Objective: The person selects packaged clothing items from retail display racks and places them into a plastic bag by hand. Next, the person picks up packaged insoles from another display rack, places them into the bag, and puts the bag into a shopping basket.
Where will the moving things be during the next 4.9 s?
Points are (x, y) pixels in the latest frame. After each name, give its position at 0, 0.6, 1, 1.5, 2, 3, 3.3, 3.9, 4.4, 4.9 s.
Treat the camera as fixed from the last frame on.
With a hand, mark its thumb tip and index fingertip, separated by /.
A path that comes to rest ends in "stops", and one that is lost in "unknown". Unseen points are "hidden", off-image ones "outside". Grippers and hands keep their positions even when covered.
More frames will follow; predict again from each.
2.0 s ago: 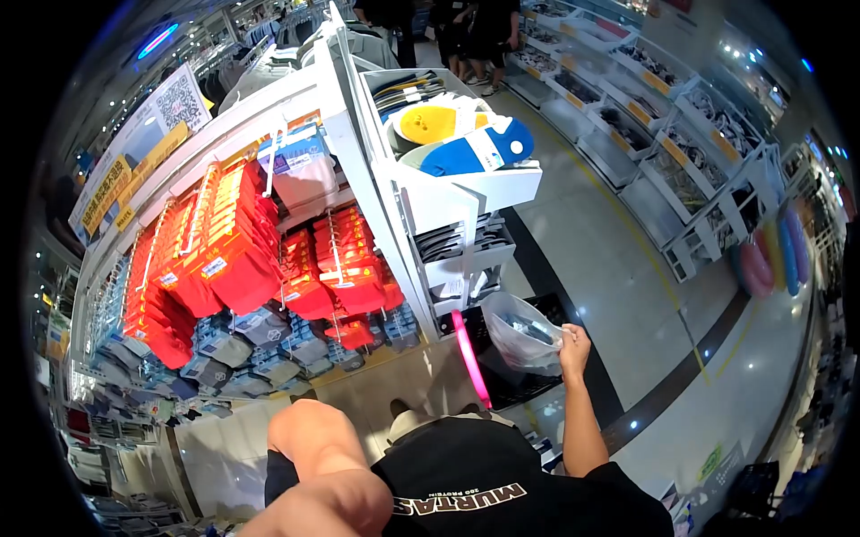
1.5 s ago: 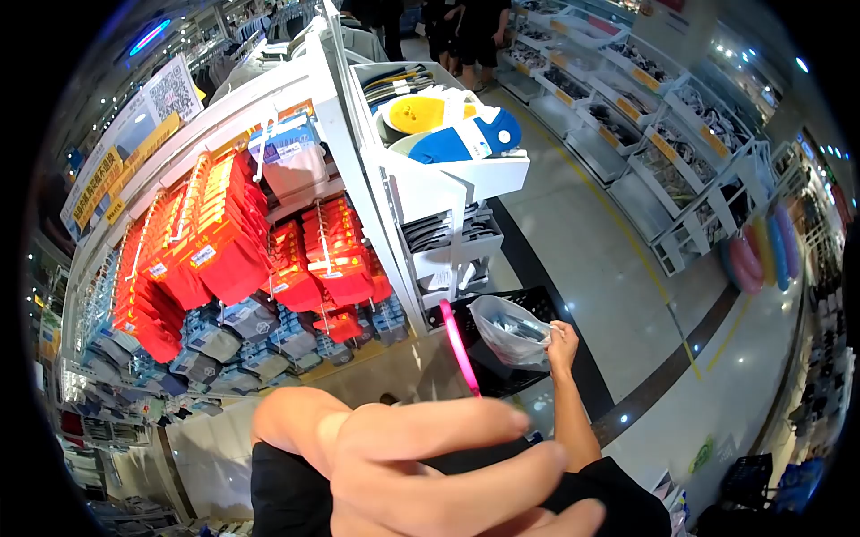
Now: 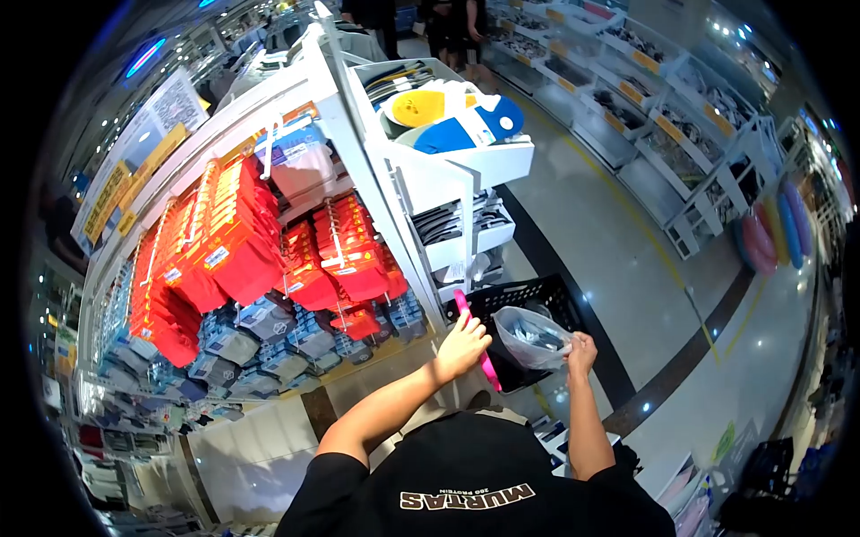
translucent plastic bag: (532, 338) (557, 312) (525, 305) (486, 342) (492, 342) (524, 310) (497, 321) (454, 324) (433, 340) (434, 337)
black shopping basket with pink handle: (519, 333) (512, 332) (507, 328) (531, 306) (523, 314) (524, 291) (512, 297) (470, 330) (444, 344) (459, 341)
left hand: (478, 348)/(483, 340) (463, 374)/(468, 367) (463, 380)/(466, 374) (459, 386)/(465, 376) (437, 392)/(442, 384) (459, 381)/(462, 373) (466, 382)/(470, 370) (393, 390)/(392, 382) (328, 450)/(326, 453) (356, 425)/(355, 426)
right hand: (574, 336)/(574, 334) (585, 320)/(584, 319) (556, 313)/(555, 311) (504, 351)/(502, 349) (502, 352)/(505, 349) (523, 319)/(524, 324) (487, 335)/(492, 339) (433, 343)/(445, 347) (402, 353)/(421, 353) (405, 358)/(410, 363)

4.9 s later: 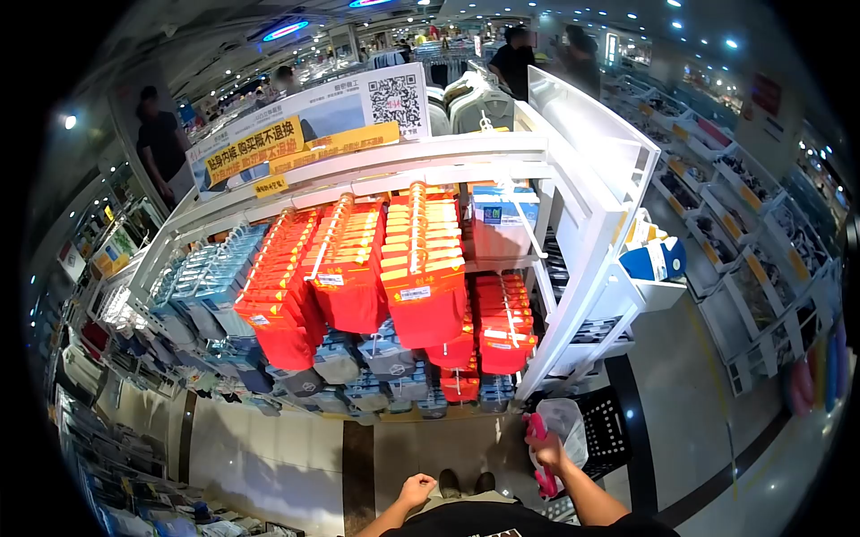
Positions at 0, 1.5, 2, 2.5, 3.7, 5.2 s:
translucent plastic bag: (562, 428) (455, 464) (431, 465) (373, 458) (271, 458) (224, 444)
black shopping basket with pink handle: (583, 436) (438, 480) (416, 482) (358, 465) (267, 439) (222, 445)
left hand: (434, 482)/(431, 482) (337, 517)/(338, 518) (320, 525)/(323, 527) (290, 504)/(292, 506) (226, 473)/(229, 475) (214, 489)/(217, 492)
right hand: (528, 439)/(532, 445) (443, 459)/(450, 470) (425, 453)/(431, 463) (367, 444)/(372, 452) (249, 464)/(271, 473) (221, 447)/(226, 454)

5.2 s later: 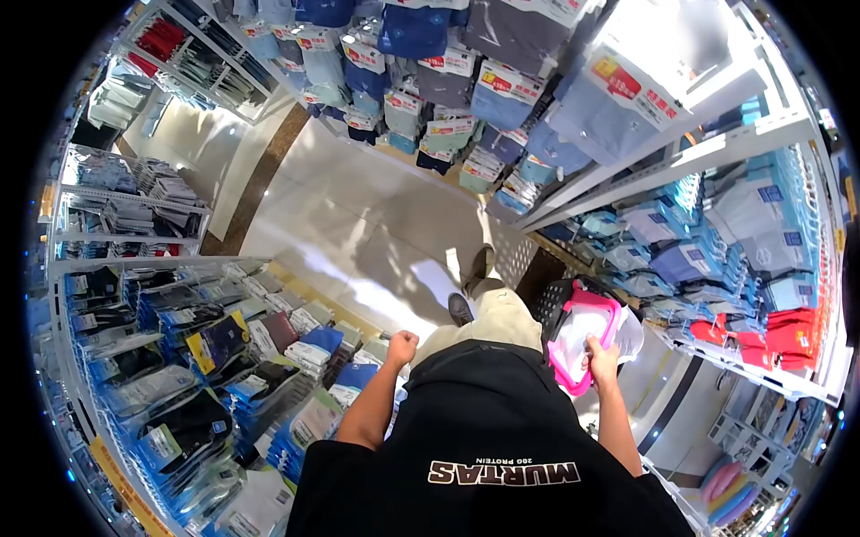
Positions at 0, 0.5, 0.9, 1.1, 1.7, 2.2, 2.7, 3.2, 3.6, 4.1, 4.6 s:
translucent plastic bag: (602, 334) (578, 301) (558, 283) (560, 274) (514, 258) (419, 258) (317, 333) (237, 326) (211, 265) (195, 253) (178, 240)
black shopping basket with pink handle: (575, 322) (567, 298) (550, 295) (545, 292) (534, 282) (475, 269) (461, 244) (452, 259) (440, 254) (384, 244) (352, 236)
left hand: (416, 337)/(415, 339) (386, 282)/(386, 285) (382, 209)/(381, 213) (397, 189)/(395, 191) (403, 158)/(406, 159) (391, 207)/(412, 201) (359, 218)/(377, 214) (358, 242)/(385, 237) (351, 253)/(370, 255) (288, 258)/(300, 262) (256, 253)/(268, 256)
right hand: (590, 336)/(588, 345) (558, 307)/(560, 312) (542, 274)/(541, 279) (529, 260)/(525, 268) (471, 229)/(475, 247) (379, 207)/(392, 222) (288, 323)/(296, 312) (227, 283)/(237, 285) (218, 253)/(228, 245) (190, 238)/(194, 235) (179, 231)/(184, 237)

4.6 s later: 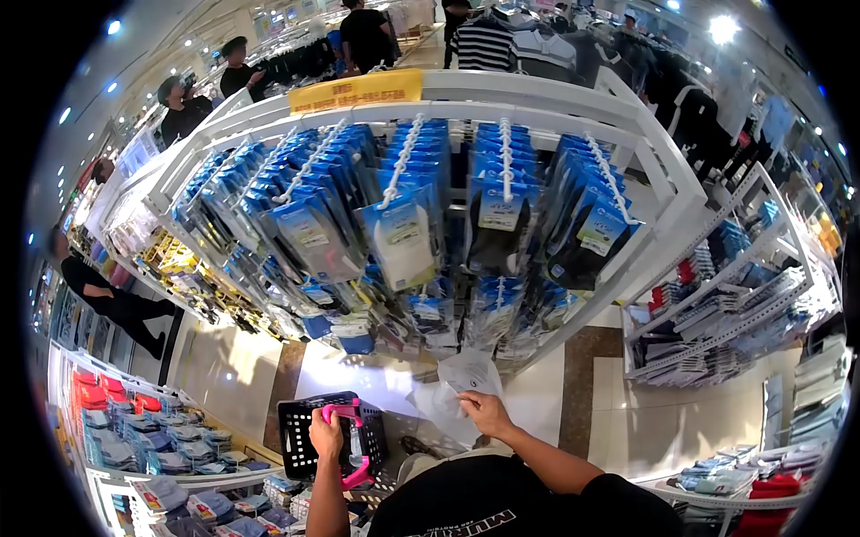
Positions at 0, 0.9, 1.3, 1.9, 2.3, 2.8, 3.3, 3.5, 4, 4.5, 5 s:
translucent plastic bag: (465, 392) (446, 377) (414, 381) (410, 389) (401, 392) (403, 405) (411, 401) stops
left hand: (334, 413)/(325, 412) (339, 414)/(325, 403) (338, 411)/(325, 400) (393, 390)/(387, 385) (372, 385)/(374, 385) (364, 399)/(363, 396) (374, 405)/(373, 402) (376, 405)/(374, 403) (381, 402)/(379, 402) stops
right hand: (462, 403)/(459, 399) (434, 394)/(437, 392) (407, 402)/(413, 401) (403, 422)/(409, 419) (412, 424)/(422, 418) (435, 421)/(436, 414) (444, 417)/(445, 411) stops

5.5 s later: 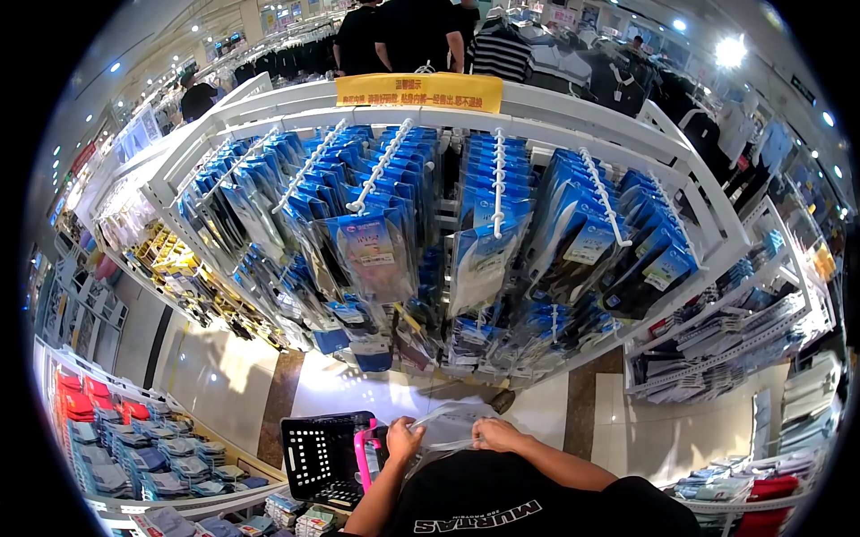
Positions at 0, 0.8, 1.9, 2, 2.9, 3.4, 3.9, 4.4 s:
translucent plastic bag: (449, 427) (461, 427) (457, 429) (457, 429) (457, 430) (458, 428) (462, 422) (474, 430)
bunch of blue-topped packs of dark socks: (576, 250) (576, 250) (584, 253) (583, 254) (577, 262) (599, 294) (573, 333) (477, 390)
left hand: (422, 428)/(413, 421) (443, 408)/(438, 413) (425, 416)/(418, 428) (426, 416)/(419, 428) (428, 417)/(421, 427) (428, 415)/(423, 419) (431, 397)/(424, 410) (440, 386)/(446, 399)
right hand: (476, 447)/(478, 440) (492, 422)/(495, 410) (583, 263)/(604, 243) (586, 260)/(610, 240) (576, 274)/(582, 250) (604, 322)/(610, 279) (579, 379)/(587, 313) (481, 420)/(484, 373)

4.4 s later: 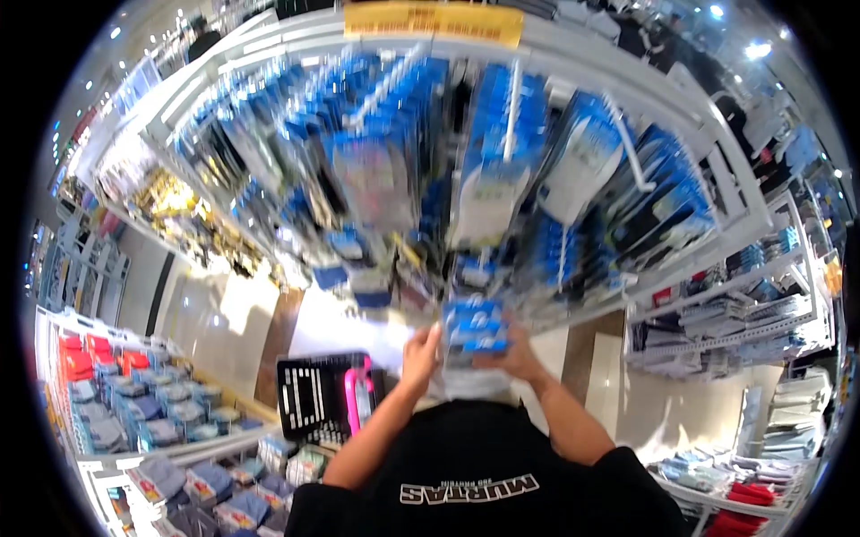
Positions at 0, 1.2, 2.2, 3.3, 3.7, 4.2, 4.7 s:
translucent plastic bag: (468, 376) (449, 368) (456, 371) (465, 372) stops
bunch of blue-topped packs of dark socks: (474, 333) (459, 362) (463, 365) (462, 364) (466, 361) (463, 369) (452, 375)
left hand: (436, 326)/(442, 341) (444, 341)/(452, 348) (460, 343)/(466, 348) (450, 343)/(455, 347) (460, 344)/(464, 348) (447, 346)/(452, 349) (436, 353)/(440, 358)
right hand: (476, 366)/(483, 315) (455, 380)/(464, 347) (460, 383)/(459, 369) (472, 374)/(467, 366) (463, 383)/(456, 379) (474, 381)/(467, 364) (596, 182)/(639, 165)

